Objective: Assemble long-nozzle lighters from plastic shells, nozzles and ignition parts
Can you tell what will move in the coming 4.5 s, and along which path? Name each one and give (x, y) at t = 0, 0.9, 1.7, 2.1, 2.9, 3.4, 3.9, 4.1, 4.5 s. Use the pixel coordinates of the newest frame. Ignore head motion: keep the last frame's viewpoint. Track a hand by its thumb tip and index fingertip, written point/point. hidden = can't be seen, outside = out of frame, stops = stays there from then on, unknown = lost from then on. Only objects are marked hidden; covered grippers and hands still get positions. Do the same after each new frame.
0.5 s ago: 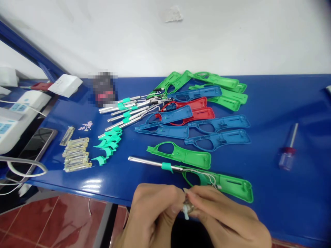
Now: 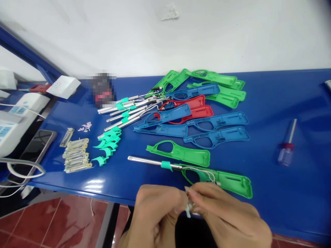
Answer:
clear yellowish gas tank with white valve lever: (191, 207) (252, 187) (243, 182) (251, 183) (265, 186) (259, 183) (260, 183) (259, 181) (251, 179)
green lighter shell fitted with metal nozzle and wires: (193, 173) (193, 173) (193, 173) (193, 171) (201, 176) (202, 173) (209, 172) (212, 172) (202, 173)
left hand: (168, 206)/(168, 200) (180, 190)/(193, 187) (185, 167)/(200, 164) (195, 169)/(211, 171) (198, 174)/(214, 175) (195, 172)/(208, 184) (212, 166)/(212, 176) (214, 164)/(215, 167) (208, 166)/(218, 167)
right hand: (194, 201)/(185, 197) (252, 188)/(242, 180) (246, 185)/(237, 180) (258, 182)/(247, 178) (256, 179)/(246, 173) (256, 179)/(247, 173) (254, 178)/(248, 174) (252, 178)/(248, 173) (248, 179)/(243, 175)

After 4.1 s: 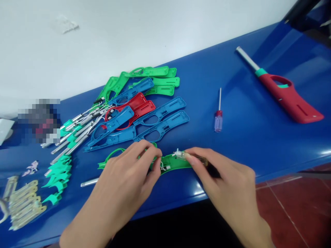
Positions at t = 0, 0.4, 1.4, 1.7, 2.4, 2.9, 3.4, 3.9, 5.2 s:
clear yellowish gas tank with white valve lever: (194, 158) (186, 160) (174, 160) stops
green lighter shell fitted with metal nozzle and wires: (152, 167) (147, 173) (142, 170) stops
left hand: (157, 158)/(161, 160) (156, 162)/(161, 159) (156, 163)/(159, 155) (155, 164)/(158, 152) (154, 166)/(158, 155) (155, 165)/(158, 155) (156, 166)/(159, 155) (156, 166)/(162, 159) (151, 165)/(161, 163)
right hand: (189, 158)/(187, 155) (185, 160)/(179, 158) (179, 160)/(171, 159) stops

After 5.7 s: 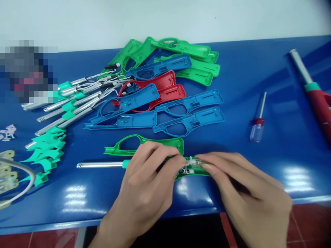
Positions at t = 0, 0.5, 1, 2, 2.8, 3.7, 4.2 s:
clear yellowish gas tank with white valve lever: (201, 163) (208, 163) (209, 164) (205, 163) (202, 163) (205, 163) (205, 165)
left hand: (171, 161)/(186, 162) (172, 169)/(184, 163) (173, 173)/(183, 171) (174, 176)/(184, 167) (167, 173)/(183, 168) (167, 173)/(186, 168) (171, 173)/(186, 173)
right hand: (209, 163)/(200, 164) (208, 165)/(201, 157) (209, 166)/(200, 163) (213, 165)/(200, 159) (210, 165)/(198, 155) (211, 169)/(201, 161) (208, 172)/(201, 162)

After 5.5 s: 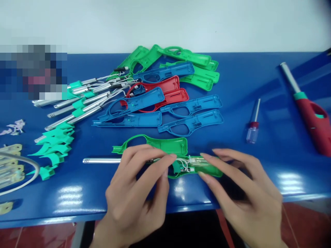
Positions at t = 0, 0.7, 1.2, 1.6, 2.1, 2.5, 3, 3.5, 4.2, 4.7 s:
left hand: (167, 165)/(181, 157) (174, 169)/(184, 163) (175, 168)/(182, 163) (176, 168)/(182, 161) (176, 168)/(182, 161) (175, 168)/(182, 163) (175, 167)/(183, 162) (176, 168)/(182, 162) (178, 167)/(183, 163) (177, 168)/(181, 165)
right hand: (208, 169)/(205, 156) (211, 168)/(201, 161) (210, 164)/(203, 160) (213, 163)/(204, 158) (212, 163)/(204, 159) (212, 164)/(205, 161) (215, 165)/(202, 163) (217, 165)/(198, 162) (219, 164)/(202, 156) (215, 153)/(204, 153)

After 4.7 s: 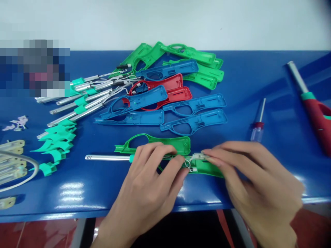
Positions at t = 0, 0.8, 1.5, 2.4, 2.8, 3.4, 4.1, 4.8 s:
left hand: (179, 168)/(183, 164) (180, 167)/(185, 162) (175, 169)/(190, 163) (175, 168)/(190, 161) (176, 169)/(190, 162) (183, 168)/(192, 167) (176, 170)/(190, 162) (181, 175)/(189, 166)
right hand: (219, 153)/(207, 152) (224, 169)/(210, 170) (219, 167)/(206, 164) (222, 167)/(206, 166) (218, 167)/(203, 165) (215, 169)/(204, 166) (217, 167)/(202, 163) (215, 168)/(200, 163)

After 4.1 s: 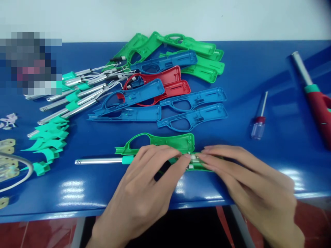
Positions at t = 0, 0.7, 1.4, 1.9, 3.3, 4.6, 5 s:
clear yellowish gas tank with white valve lever: (201, 158) (200, 159) (200, 160) (201, 160) (201, 161) (198, 165) (199, 164)
left hand: (174, 168)/(188, 159) (179, 172)/(187, 163) (178, 170)/(190, 163) (177, 171)/(189, 165) (181, 172)/(187, 161) (185, 173)/(187, 163) (186, 175)/(189, 162)
right hand: (216, 163)/(200, 159) (214, 165)/(199, 160) (214, 164)/(200, 160) (216, 163)/(201, 160) (219, 162)/(202, 163) (215, 167)/(200, 166) (218, 169)/(203, 168)

